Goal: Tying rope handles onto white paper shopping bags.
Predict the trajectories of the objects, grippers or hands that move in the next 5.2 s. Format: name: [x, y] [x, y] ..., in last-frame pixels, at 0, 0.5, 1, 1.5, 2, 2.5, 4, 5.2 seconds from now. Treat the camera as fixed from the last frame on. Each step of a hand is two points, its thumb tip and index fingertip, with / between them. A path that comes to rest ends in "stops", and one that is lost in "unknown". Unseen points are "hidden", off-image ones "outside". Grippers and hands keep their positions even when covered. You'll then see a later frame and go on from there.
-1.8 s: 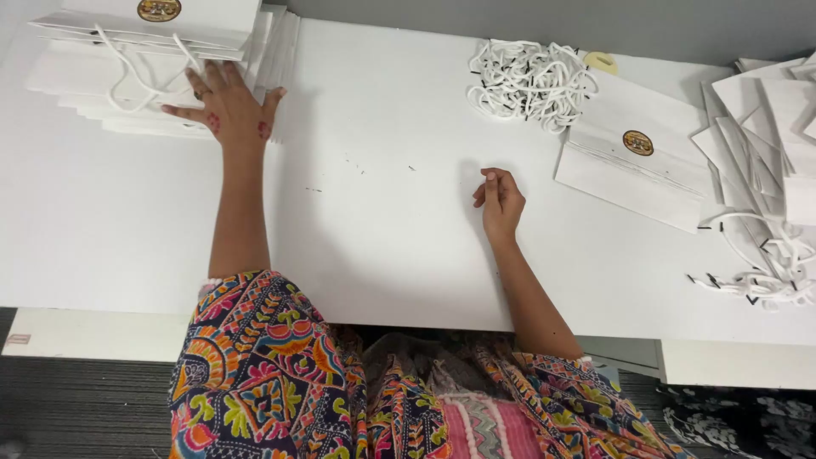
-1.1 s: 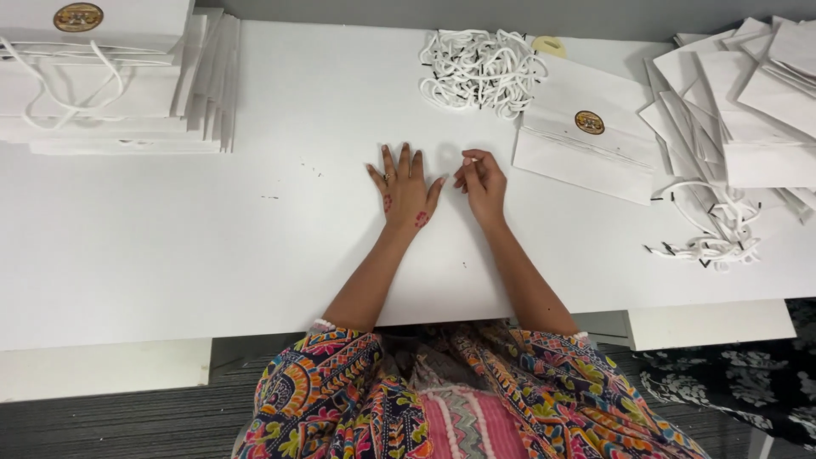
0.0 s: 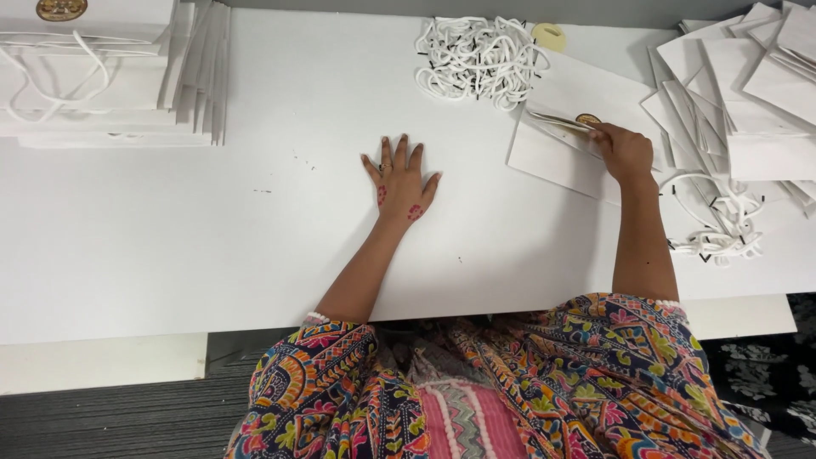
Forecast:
white paper bag with round logo: [584, 131] [578, 159] [544, 150] [428, 202] [430, 198] [428, 198] [427, 194] [417, 181]
white rope handle with black tips: hidden hidden hidden hidden hidden [459, 162] [461, 189] [464, 179]
left hand: [438, 175]/[417, 147] [436, 175]/[416, 148] [408, 155]/[401, 135] [405, 227]/[406, 191] [405, 232]/[415, 186] [405, 228]/[413, 190] [397, 198]/[397, 190] [382, 195]/[391, 191]
right hand: [589, 133]/[592, 128] [612, 154]/[610, 145] [581, 147]/[567, 136] [443, 210]/[437, 196] [474, 100]/[472, 79] [467, 163]/[459, 158] [434, 281]/[430, 279] [411, 191]/[402, 189]

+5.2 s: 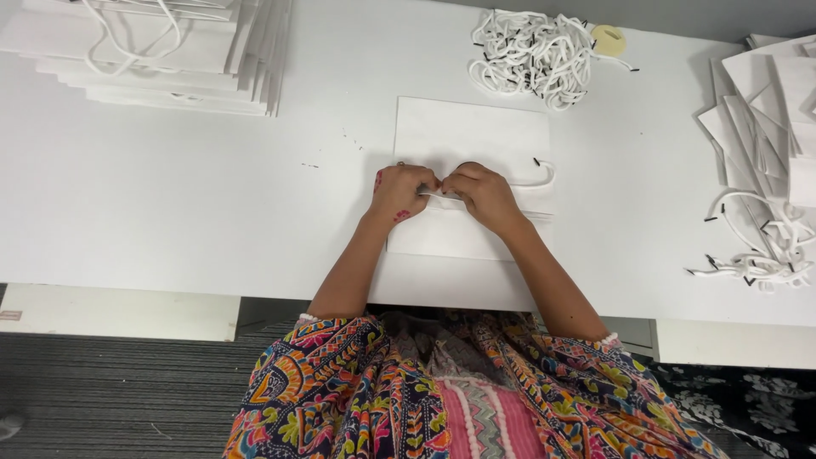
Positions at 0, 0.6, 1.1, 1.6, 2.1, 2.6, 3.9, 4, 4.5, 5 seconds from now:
white rope handle with black tips: [513, 186] [509, 187] [507, 183] [508, 186] [508, 189] [506, 188] [497, 142] [488, 139] [467, 146] [475, 154]
left hand: [424, 190]/[434, 187] [419, 186]/[428, 187] [416, 185]/[428, 186] [420, 183]/[429, 184] [420, 185]/[427, 187] [419, 184]/[428, 188] [431, 207]/[441, 183] [441, 208]/[454, 184] [481, 221]/[482, 210] [484, 216]/[480, 209]
right hand: [455, 190]/[446, 187] [445, 194]/[440, 187] [439, 206]/[436, 191] [443, 191]/[447, 189] [429, 195]/[443, 191] [450, 196]/[447, 191] [546, 135]/[545, 111] [515, 151]/[512, 127] [492, 151]/[485, 145] [493, 180]/[499, 151]

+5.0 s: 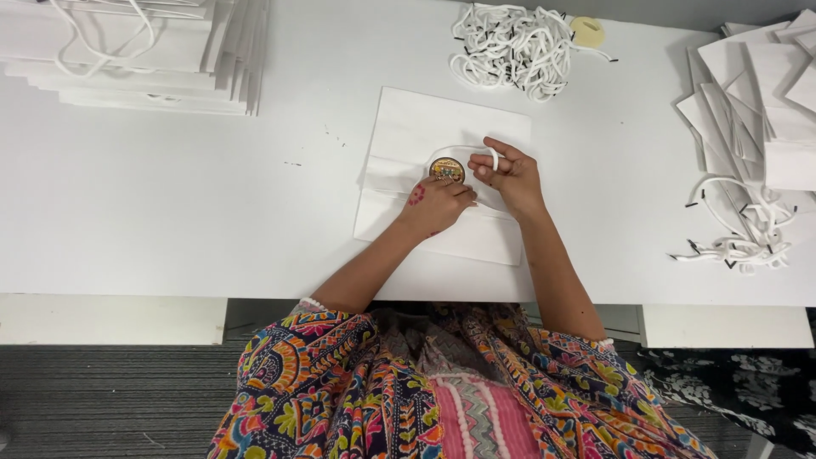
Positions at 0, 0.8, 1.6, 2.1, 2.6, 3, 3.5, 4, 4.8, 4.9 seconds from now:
white rope handle with black tips: [462, 145] [470, 140] [456, 137] [449, 141] [446, 141] stops
left hand: [473, 206]/[468, 200] [467, 201]/[467, 198] [465, 200]/[464, 197] [462, 196]/[464, 195] [461, 192]/[462, 192] [465, 192]/[462, 190] [461, 189]/[460, 187] [458, 188]/[460, 185] [458, 189]/[456, 190] [450, 191]/[457, 188]
right hand: [481, 170]/[485, 141] [491, 161]/[500, 161] [491, 166]/[486, 164] [477, 194]/[477, 188] [479, 199]/[476, 191] [479, 199]/[477, 174] [468, 195]/[469, 196] [467, 199]/[471, 193] [469, 162]/[471, 178] [472, 160]/[470, 175]

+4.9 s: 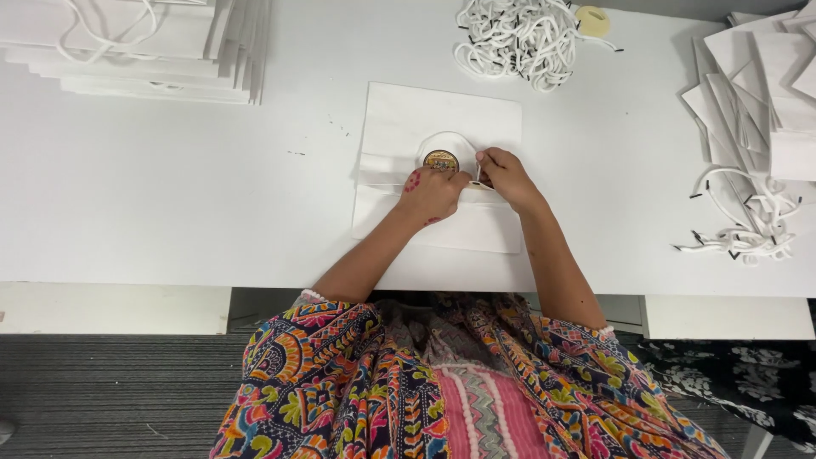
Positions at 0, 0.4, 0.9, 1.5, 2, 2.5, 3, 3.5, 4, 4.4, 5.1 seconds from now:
white paper bag with round logo: [440, 170] [439, 167] [456, 176] [461, 182] [460, 187] [461, 190] [460, 188] [461, 189] [462, 189] [460, 189] [452, 187]
white rope handle with black tips: hidden hidden hidden hidden hidden [486, 109] [498, 114] [528, 133] [574, 173] [584, 159] [578, 153]
left hand: [455, 183]/[462, 180] [455, 179]/[465, 174] [434, 143]/[434, 133] [443, 145]/[440, 141] [436, 144]/[432, 143] [436, 144]/[434, 145] [436, 146]/[433, 147] [436, 145]/[433, 147] [436, 144]/[433, 146] [434, 146]/[434, 145] [436, 172]/[419, 141]
right hand: [478, 152]/[475, 167] [482, 214]/[472, 167] [505, 157]/[498, 155] [494, 131]/[501, 142] [481, 90]/[475, 71] [547, 55]/[542, 61] [458, 98]/[472, 98] [510, 127]/[505, 128] [545, 137]/[547, 127] [495, 149]/[497, 141] [492, 128]/[493, 120]

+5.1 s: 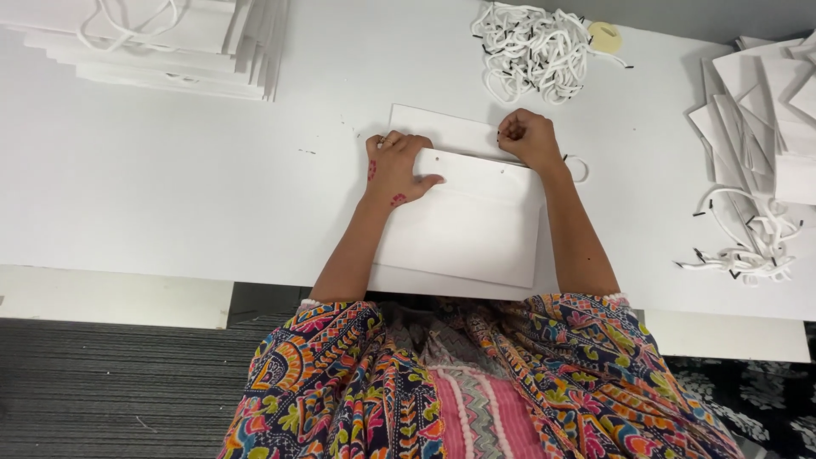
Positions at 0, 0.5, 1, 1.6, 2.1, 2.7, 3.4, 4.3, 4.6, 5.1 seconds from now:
white rope handle with black tips: [585, 170] [543, 166] [487, 167] [480, 182] [464, 196] [470, 196] [473, 198] [472, 191] [485, 181] [475, 180]
left hand: [444, 182]/[428, 150] [446, 177]/[426, 147] [443, 178]/[425, 147] [435, 176]/[428, 148] [432, 173]/[427, 150] [436, 167]/[429, 150] [439, 169]/[429, 150] [434, 167]/[427, 150] [429, 159]/[429, 148] [429, 155]/[427, 147]
right hand: [500, 140]/[502, 132] [504, 158]/[498, 155] [442, 159]/[442, 156] [442, 158]/[441, 156] [433, 165]/[449, 148] [436, 154]/[435, 147] [439, 148]/[434, 148] [450, 154]/[451, 146] [444, 180]/[449, 174] [446, 209]/[448, 209]

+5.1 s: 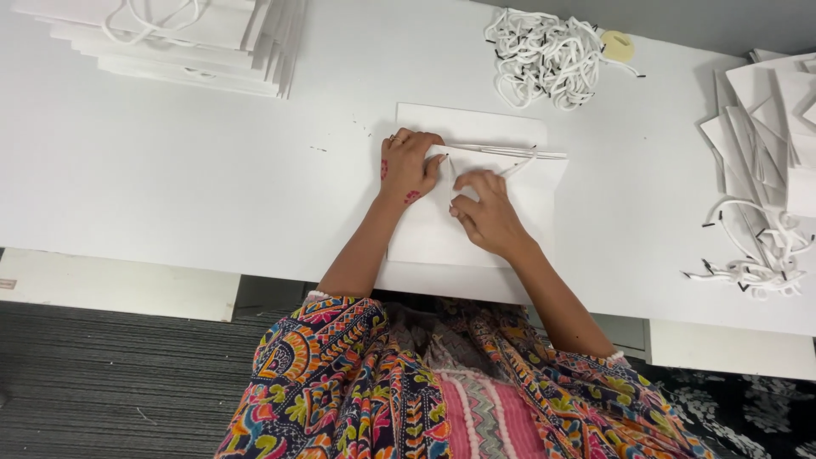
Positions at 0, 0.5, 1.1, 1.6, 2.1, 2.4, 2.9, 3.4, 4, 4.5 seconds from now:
white paper bag with round logo: [473, 186] [479, 173] [479, 176] [470, 169] [472, 177] [468, 185] stops
white rope handle with black tips: [487, 182] [503, 160] [561, 138] [562, 158] [513, 197] [501, 199] [497, 203] [496, 202] [493, 208] [491, 207]
left hand: [442, 156]/[441, 148] [423, 173]/[479, 144] [484, 172]/[477, 132] [458, 163]/[518, 133] [480, 175]/[510, 140] [481, 188]/[502, 145] [503, 176]/[504, 149] [499, 165]/[497, 148] stops
right hand: [457, 211]/[459, 210] [505, 165]/[495, 180] [639, 144]/[619, 148] [639, 171]/[634, 156] [558, 189]/[550, 203] [516, 153]/[509, 158] [523, 154]/[520, 151] [529, 156]/[524, 156] [521, 160]/[518, 157] [518, 166]/[518, 158]

